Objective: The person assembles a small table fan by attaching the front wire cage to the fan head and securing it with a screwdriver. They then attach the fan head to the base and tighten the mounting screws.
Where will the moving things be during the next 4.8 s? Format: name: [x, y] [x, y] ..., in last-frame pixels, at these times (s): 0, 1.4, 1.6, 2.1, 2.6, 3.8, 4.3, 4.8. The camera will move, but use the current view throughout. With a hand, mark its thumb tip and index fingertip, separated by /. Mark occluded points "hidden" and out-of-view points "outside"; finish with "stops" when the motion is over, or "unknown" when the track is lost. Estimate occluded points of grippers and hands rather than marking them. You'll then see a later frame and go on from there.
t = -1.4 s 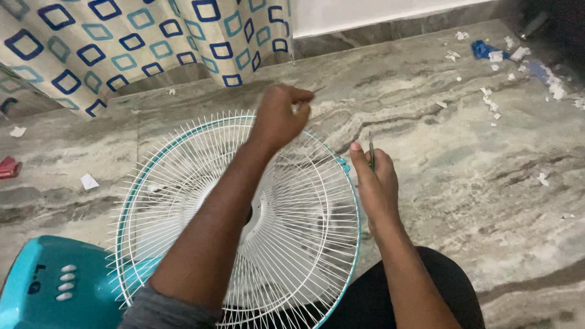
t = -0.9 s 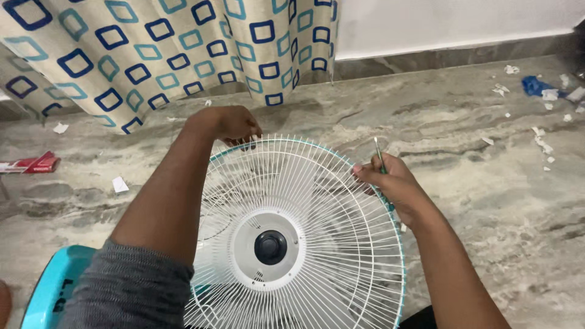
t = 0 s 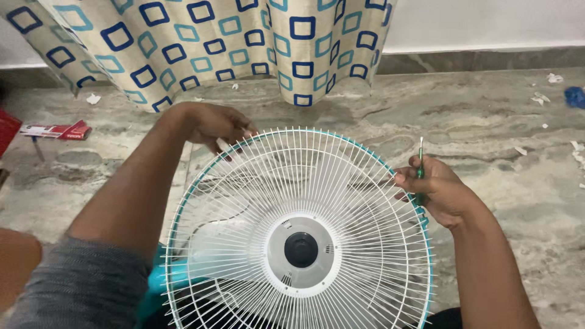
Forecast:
white wire front fan cage: [301, 254] [289, 251] [288, 250] [299, 246] [299, 251] [300, 249] stops
teal table fan: [233, 265] [224, 271] [222, 274] [227, 279] [223, 286] stops
green-handled screwdriver: [420, 166] [456, 172] [463, 177] [430, 202] [437, 208] [439, 200] [448, 203] [430, 201]
left hand: [248, 141]/[257, 139] [156, 198]/[182, 190] [166, 234]/[175, 207] [182, 229]/[180, 205] [166, 231]/[174, 221] [180, 229]/[183, 215] [186, 224]/[186, 210] [182, 220]/[179, 214]
right hand: [398, 178]/[408, 165] [428, 170]/[442, 171] [429, 174]/[441, 186] [411, 202]/[410, 202] [414, 206]/[417, 210] [409, 198]/[413, 204] [417, 201]/[420, 206] [412, 198]/[416, 228]

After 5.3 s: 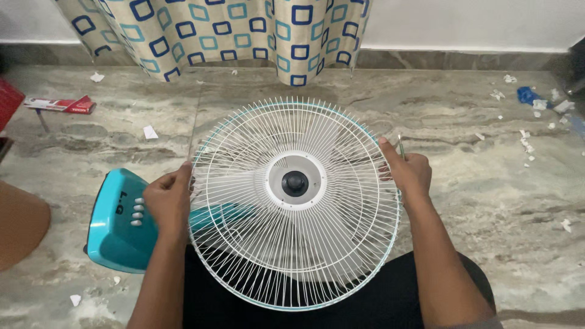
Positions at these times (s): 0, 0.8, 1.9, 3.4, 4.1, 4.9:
green-handled screwdriver: [402, 150] [403, 151] hidden [348, 309] [356, 297] [365, 292]
left hand: [188, 167]/[192, 175] [200, 224]/[200, 195] [189, 212]/[197, 203] [265, 275]/[236, 268] [285, 279]/[271, 285] [289, 280]/[271, 286]
right hand: [380, 142]/[387, 170] [391, 142]/[385, 164] [384, 242]/[378, 242] [340, 278]/[351, 266] [335, 286]/[353, 262] [374, 266]/[363, 260]

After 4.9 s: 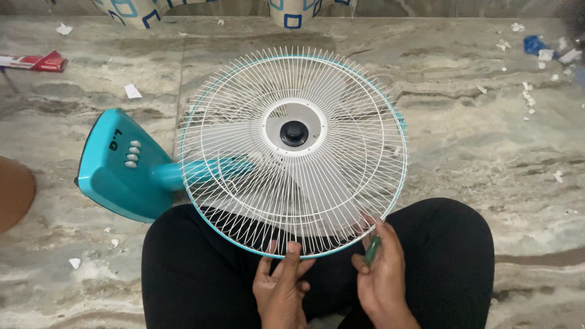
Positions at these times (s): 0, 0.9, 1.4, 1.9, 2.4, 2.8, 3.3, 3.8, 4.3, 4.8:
white wire front fan cage: [293, 133] [285, 131] [284, 134] [282, 130] [278, 131] [276, 130] [277, 132] [277, 130] [281, 130] [285, 132]
green-handled screwdriver: [373, 248] [381, 232] [387, 222] [386, 222] [407, 190] [412, 172] [414, 162] [411, 175] [412, 183] [409, 199]
left hand: [296, 240]/[276, 247] [281, 237]/[273, 233] [324, 243]/[311, 225] [335, 227]/[331, 215] [330, 227]/[329, 221] [331, 226]/[328, 220] [334, 222]/[331, 220] [334, 227]/[334, 221] [339, 224]/[333, 220] [343, 227]/[333, 222]
right hand: [382, 222]/[370, 217] [372, 221]/[363, 217] [370, 228]/[364, 224] [367, 225]/[363, 224] [403, 178]/[393, 175] [399, 171]/[390, 172] [395, 172]/[391, 174] [391, 180]/[389, 173] [392, 189]/[390, 177] [389, 204]/[390, 185]

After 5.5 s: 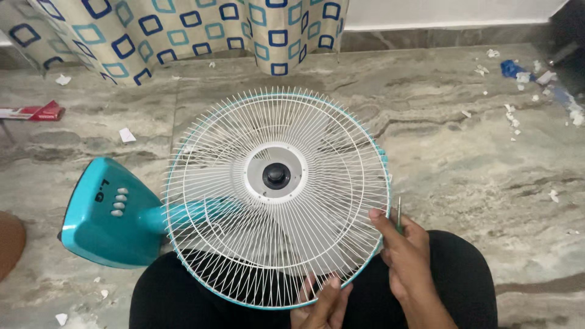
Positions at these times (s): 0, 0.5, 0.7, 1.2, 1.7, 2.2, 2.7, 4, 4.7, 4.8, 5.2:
white wire front fan cage: [275, 179] [281, 176] [279, 179] [283, 182] [287, 173] [282, 180] stops
teal table fan: [214, 209] [223, 194] [218, 208] [220, 208] [226, 202] [220, 215] [225, 210] [231, 206] stops
green-handled screwdriver: [399, 219] [405, 211] [402, 211] [406, 214] [405, 203] [415, 206] [404, 172] [402, 175] [395, 174] [395, 174] [402, 179]
left hand: [332, 277]/[318, 274] [215, 189]/[231, 204] [201, 91]/[198, 103] [229, 104]/[216, 119] [210, 165]/[190, 143] [265, 147]/[234, 87] [397, 184]/[376, 140] [390, 169]/[377, 143] stops
right hand: [372, 212]/[370, 215] [380, 212]/[380, 208] [379, 215]/[380, 211] [383, 214]/[386, 213] [389, 205]/[385, 205] [407, 194]/[402, 188] [405, 183]/[410, 177] [402, 181]/[403, 176] [403, 179]/[395, 182] [405, 177]/[395, 183] [398, 185]/[402, 172]

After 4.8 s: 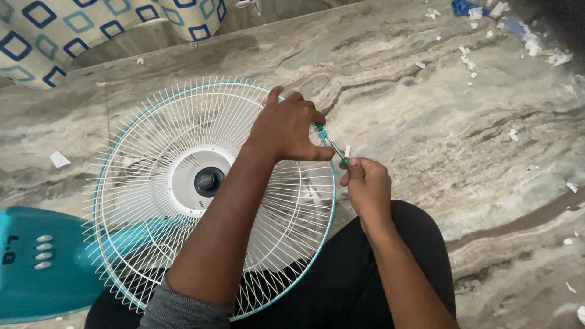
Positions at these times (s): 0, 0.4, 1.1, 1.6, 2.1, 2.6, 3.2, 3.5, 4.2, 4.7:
right hand: [352, 159]/[344, 166] [346, 169]/[348, 153] [349, 158]/[348, 156] [346, 163]/[350, 154] [349, 155]/[346, 158] [343, 158]/[348, 153] [336, 162]/[343, 153] [340, 158]/[344, 155] [339, 159]/[342, 152] [348, 150]/[341, 158]

